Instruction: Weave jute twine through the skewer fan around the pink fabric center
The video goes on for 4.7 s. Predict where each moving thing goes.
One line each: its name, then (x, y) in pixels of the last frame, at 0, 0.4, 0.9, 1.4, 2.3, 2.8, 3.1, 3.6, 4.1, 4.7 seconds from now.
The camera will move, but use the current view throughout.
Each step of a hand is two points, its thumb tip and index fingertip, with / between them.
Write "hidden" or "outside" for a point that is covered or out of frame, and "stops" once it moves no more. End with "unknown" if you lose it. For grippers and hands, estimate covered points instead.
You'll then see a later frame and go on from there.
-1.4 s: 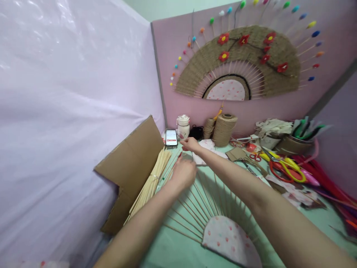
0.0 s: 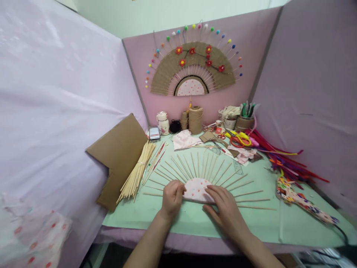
skewer fan with pink fabric center: (197, 190) (202, 188) (203, 187) (204, 187) (199, 187) (204, 192) (189, 184) (196, 173) (197, 169) (198, 169)
left hand: (181, 184)/(185, 193) (201, 205)/(200, 189) (210, 194)/(201, 174) (210, 196)/(203, 175) (185, 208)/(184, 200) (195, 197)/(194, 191) (180, 192)/(178, 188) (184, 181)/(182, 174) (185, 177)/(183, 174) (185, 176)/(185, 173)
right hand: (207, 203)/(205, 191) (212, 199)/(206, 189) (201, 210)/(203, 180) (201, 214)/(203, 180) (208, 202)/(207, 179) (213, 208)/(211, 181) (219, 197)/(219, 181) (215, 190)/(214, 187) (211, 177)/(213, 176) (212, 176)/(214, 176)

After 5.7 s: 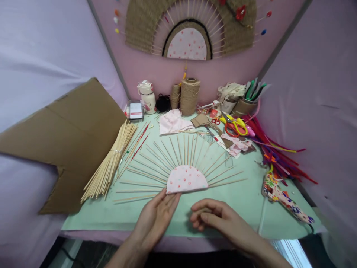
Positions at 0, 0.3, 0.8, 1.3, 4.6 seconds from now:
slim jute twine spool: (175, 97) (175, 97) (175, 97) (175, 97) (168, 73)
left hand: (167, 188)/(171, 182) (170, 183)/(170, 182) (173, 191)/(174, 177) (171, 184)/(172, 175) (158, 166)/(168, 163)
right hand: (198, 210)/(192, 206) (187, 188)/(183, 160) (188, 177)/(188, 157) (186, 180)/(191, 155) (172, 72)/(173, 66)

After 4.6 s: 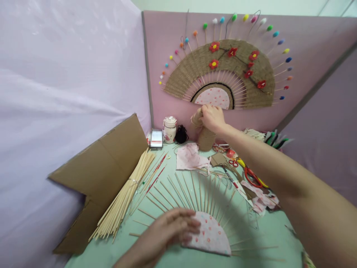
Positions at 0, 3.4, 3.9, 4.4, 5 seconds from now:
pink dotted fabric piece: (191, 157) (231, 149) (257, 136) (267, 143) (287, 155)
slim jute twine spool: (197, 118) (197, 135) stops
left hand: (189, 221)/(195, 215) (191, 168)/(187, 161) (171, 148)/(170, 151) (163, 135)/(163, 137) (152, 142)/(152, 144)
right hand: (201, 116)/(202, 112) (217, 133)/(215, 133) (270, 121)/(269, 119) unknown

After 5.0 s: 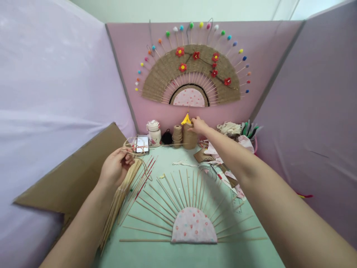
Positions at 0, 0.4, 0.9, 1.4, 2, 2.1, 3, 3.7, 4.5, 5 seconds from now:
slim jute twine spool: (177, 136) (177, 136) (177, 136) (177, 136) (177, 136) (177, 136) (190, 125) (174, 161) (170, 166) (171, 171)
left hand: (130, 150)/(130, 152) (112, 164)/(108, 162) (112, 159)/(109, 160) (99, 150)/(99, 152) (155, 120)/(156, 122) (156, 120)/(158, 122) (171, 146)/(169, 138) (166, 174)/(161, 164) (166, 179)/(157, 170) (168, 183)/(167, 174)
right hand: (188, 130)/(191, 123) (186, 126)/(194, 121) (183, 128)/(190, 122) (192, 128)/(193, 122) (185, 126)/(181, 123) (183, 126)/(179, 123) (198, 123)/(202, 122) (193, 152)/(197, 146) (172, 173)/(173, 164) (180, 156)/(185, 159)

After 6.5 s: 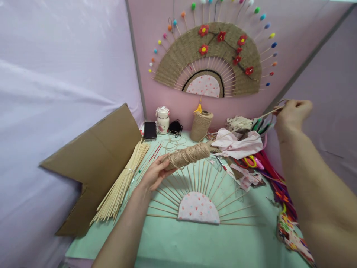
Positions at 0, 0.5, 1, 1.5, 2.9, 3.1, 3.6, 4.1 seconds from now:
slim jute twine spool: (189, 155) (176, 151) (160, 141) (168, 145) (160, 140) (170, 145) (188, 137) (216, 120)
left hand: (171, 160)/(172, 155) (167, 159)/(161, 152) (156, 154)/(145, 150) (164, 157)/(153, 151) (149, 150)/(147, 151) (160, 154)/(155, 151) (164, 157)/(159, 150) (150, 153)/(146, 154)

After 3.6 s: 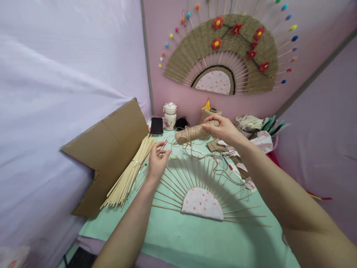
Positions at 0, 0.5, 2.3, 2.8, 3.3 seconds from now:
slim jute twine spool: (195, 132) (225, 117) (131, 78) (129, 50) (126, 2)
left hand: (171, 151)/(165, 144) (156, 147)/(153, 147) (146, 90)/(133, 88) unknown
right hand: (202, 126)/(205, 124) (230, 113)/(236, 112) (298, 121)/(300, 118) (278, 146)/(276, 147) (231, 145)/(230, 137)

